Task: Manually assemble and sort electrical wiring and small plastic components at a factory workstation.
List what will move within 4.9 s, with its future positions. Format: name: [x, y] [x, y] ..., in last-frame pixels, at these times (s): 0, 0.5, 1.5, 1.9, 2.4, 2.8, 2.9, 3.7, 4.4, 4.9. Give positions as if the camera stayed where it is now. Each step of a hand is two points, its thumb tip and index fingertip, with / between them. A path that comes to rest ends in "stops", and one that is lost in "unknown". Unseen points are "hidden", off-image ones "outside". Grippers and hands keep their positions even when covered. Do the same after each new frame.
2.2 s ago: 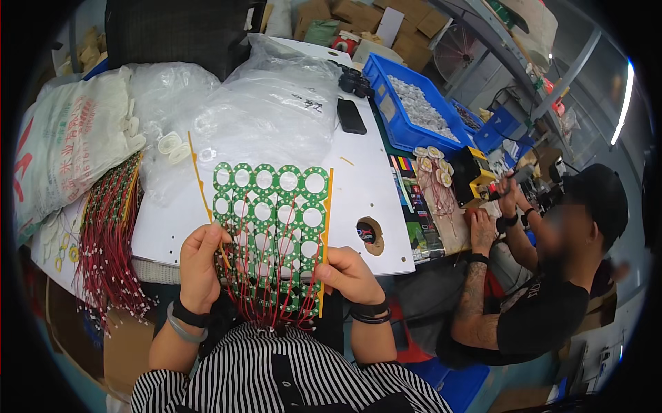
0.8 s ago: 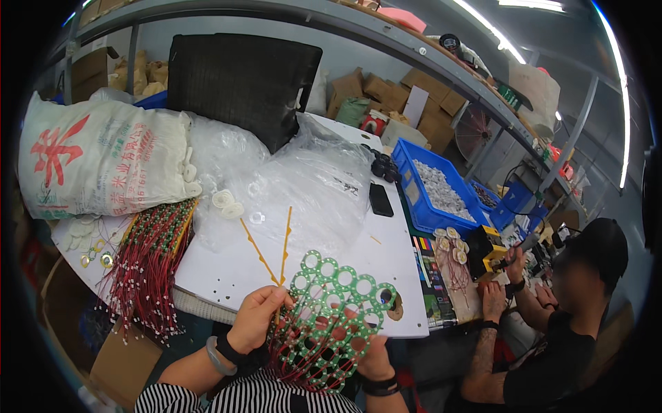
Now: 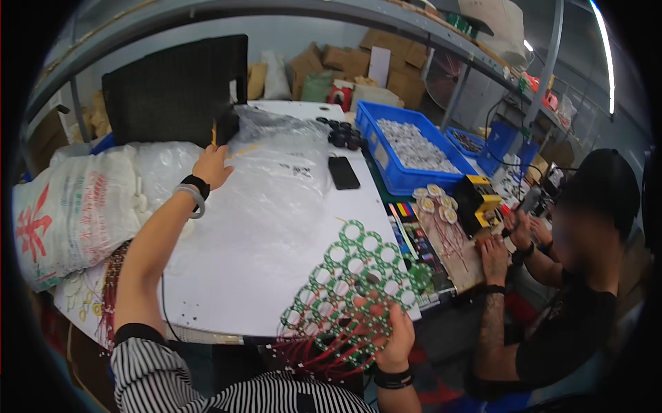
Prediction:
green ring circuit board panel with red wires: [352, 294] [332, 301] [296, 309] [297, 312] [300, 309] [301, 318] [300, 314] [302, 313] [303, 315] [197, 301]
yellow circuit board edge strip: [214, 135] [207, 172] stops
yellow circuit board edge strip: [241, 153] [270, 187] stops
left hand: [230, 160]/[224, 151] [302, 279]/[300, 298] [259, 297]/[273, 304] [263, 301]/[279, 316] [253, 292]/[274, 301] [272, 299]/[291, 313] [270, 296]/[288, 314] [292, 307]/[298, 309] [285, 309]/[301, 305] [177, 272]/[199, 268]
right hand: [400, 303]/[375, 295] [375, 308]/[356, 305] [326, 312]/[319, 311] [326, 310]/[317, 310] [327, 314]/[319, 311] [322, 305]/[308, 309] [322, 302]/[307, 307] [324, 303]/[314, 308] [324, 319]/[313, 317] [462, 313]/[434, 318]

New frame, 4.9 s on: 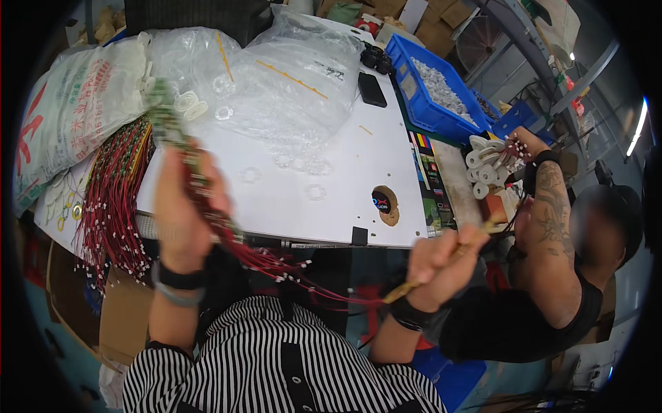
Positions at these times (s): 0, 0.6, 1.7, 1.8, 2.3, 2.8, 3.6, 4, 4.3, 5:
green ring circuit board panel with red wires: [194, 181] [180, 195] [452, 162] [449, 159] [385, 164] [356, 156] [356, 156] [355, 173] [355, 183] [382, 177]
left hand: [172, 148]/[201, 143] [160, 194]/[195, 181] [292, 289]/[299, 241] [291, 289]/[296, 241] [146, 189]/[138, 162] [112, 163]/[107, 146] [153, 219]/[148, 182] [313, 263]/[328, 226] [343, 253]/[341, 213] [338, 243]/[343, 201]
right hand: [489, 240]/[465, 237] [443, 266]/[406, 248] [468, 125]/[454, 120] [465, 121]/[451, 117] [387, 133]/[391, 136] [305, 137]/[305, 130] [169, 118]/[167, 134] [374, 83]/[290, 69] [398, 257]/[388, 238] [419, 258]/[412, 242]

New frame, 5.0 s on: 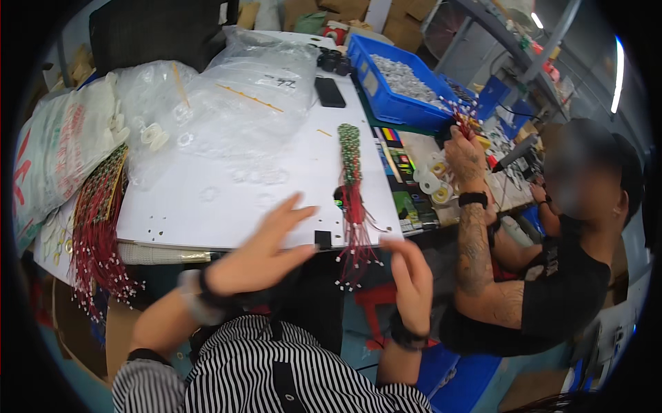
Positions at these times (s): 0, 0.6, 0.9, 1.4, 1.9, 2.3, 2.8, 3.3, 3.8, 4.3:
green ring circuit board panel with red wires: [101, 189] [104, 185] [97, 190] [98, 165] [61, 191] [130, 377] [127, 334] [471, 192] [338, 244] [353, 285]
yellow circuit board edge strip: hidden hidden hidden [66, 155] [35, 193] [75, 168] [259, 121] [466, 129] [371, 202] [271, 273]
yellow circuit board edge strip: hidden hidden [134, 176] [152, 175] [117, 193] [140, 378] hidden hidden [406, 244] [413, 281]
left hand: [305, 249]/[307, 207] [108, 204]/[100, 188] [114, 232]/[104, 213] [66, 198]/[59, 175] [84, 257]/[88, 236] [141, 341]/[140, 321] [144, 326]/[136, 304] [183, 298]/[190, 291] [235, 187]/[256, 181] [270, 199]/[283, 189]
right hand: [394, 258]/[386, 242] [160, 262]/[155, 249] [112, 196]/[114, 204] [122, 192]/[123, 178] [110, 232]/[93, 205] [157, 361]/[138, 361] [165, 328]/[148, 319] [503, 226]/[488, 207] [390, 270]/[378, 245] [399, 315]/[392, 295]

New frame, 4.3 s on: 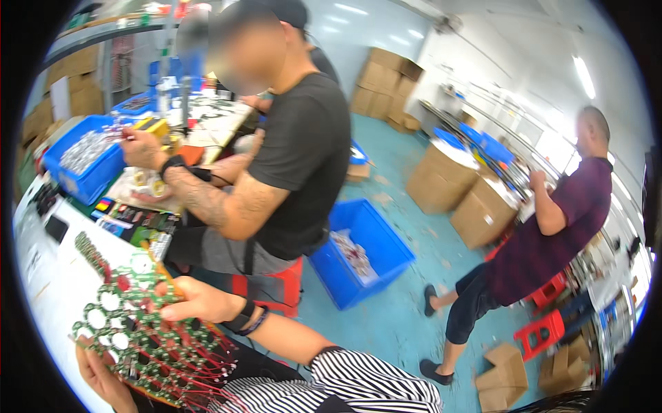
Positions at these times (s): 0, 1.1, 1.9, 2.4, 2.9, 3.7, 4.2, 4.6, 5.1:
green ring circuit board panel with red wires: [145, 330] [150, 331] [132, 335] [134, 332] [165, 322] [137, 320] [109, 356] [113, 365] [102, 371]
yellow circuit board edge strip: [124, 379] [122, 350] [116, 361] [123, 347] [122, 342] hidden hidden hidden hidden
yellow circuit board edge strip: [171, 281] [173, 286] [158, 279] [148, 273] [150, 269] [153, 262] [141, 322] [145, 348] [121, 347]
left hand: [87, 346]/[85, 332] [134, 367]/[144, 376] [118, 376]/[131, 381] [132, 374]/[140, 386] [134, 366]/[151, 377] unknown
right hand: [164, 314]/[156, 308] [163, 311]/[153, 310] [146, 294]/[135, 290] [149, 286]/[142, 285] [157, 287]/[148, 288] [142, 277]/[134, 271] [115, 302]/[123, 310] [99, 324]/[117, 342] [126, 368]/[145, 363]

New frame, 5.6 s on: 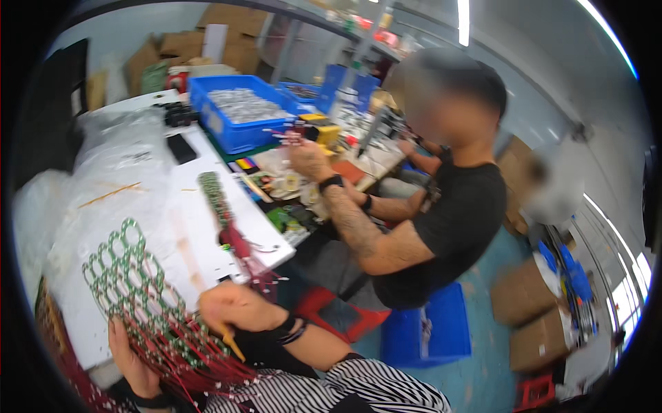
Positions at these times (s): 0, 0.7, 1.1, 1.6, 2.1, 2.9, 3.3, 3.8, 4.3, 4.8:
green ring circuit board panel with red wires: [140, 299] [115, 297] [138, 291] [198, 295] [196, 290] [222, 292] [199, 299] [198, 291] [218, 314] [212, 311]
yellow circuit board edge strip: [210, 305] [124, 163] [136, 201] stops
left hand: [116, 316]/[124, 304] [95, 320]/[100, 312] [108, 310]/[118, 303] [151, 299]/[171, 310] [153, 301]/[172, 294] [113, 288]/[135, 291] [177, 302]/[177, 282] [199, 295]/[202, 289] [192, 313]/[199, 293] [153, 299]/[179, 314]
right hand: [211, 301]/[219, 320] [129, 166]/[135, 182] [166, 270]/[163, 272] [241, 266]/[232, 274] [235, 275]/[225, 277] [242, 281]/[231, 287] [220, 295]/[213, 278] [555, 334]/[528, 341] [238, 308]/[237, 308] [226, 285]/[216, 297]

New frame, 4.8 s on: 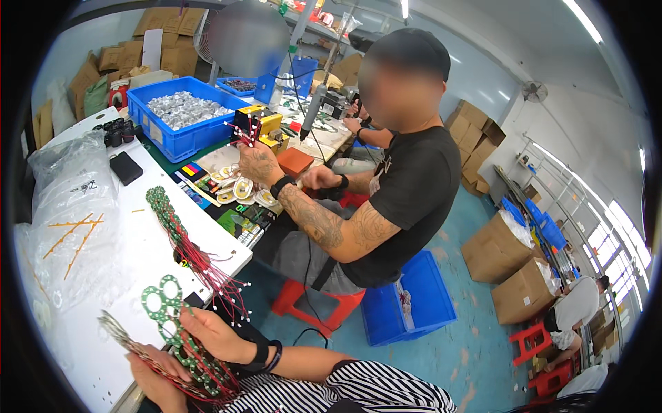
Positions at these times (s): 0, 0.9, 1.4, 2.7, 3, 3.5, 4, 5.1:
green ring circuit board panel with red wires: [178, 346] [170, 344] [159, 343] [218, 308] [203, 323] [167, 335] [205, 252] [188, 213]
left hand: [121, 350]/[150, 357] [148, 345]/[157, 327] [144, 338]/[168, 342] [206, 297]/[228, 301] [220, 321]/[217, 308] [182, 329]/[176, 321] [187, 308]/[182, 280] [148, 352]/[155, 343]
right hand: [181, 315]/[176, 330] [175, 334]/[178, 336] [286, 232]/[265, 257] [557, 325]/[556, 319] [383, 356]/[375, 297] [204, 364]/[185, 327] [225, 276]/[215, 265] [175, 233]/[200, 211]

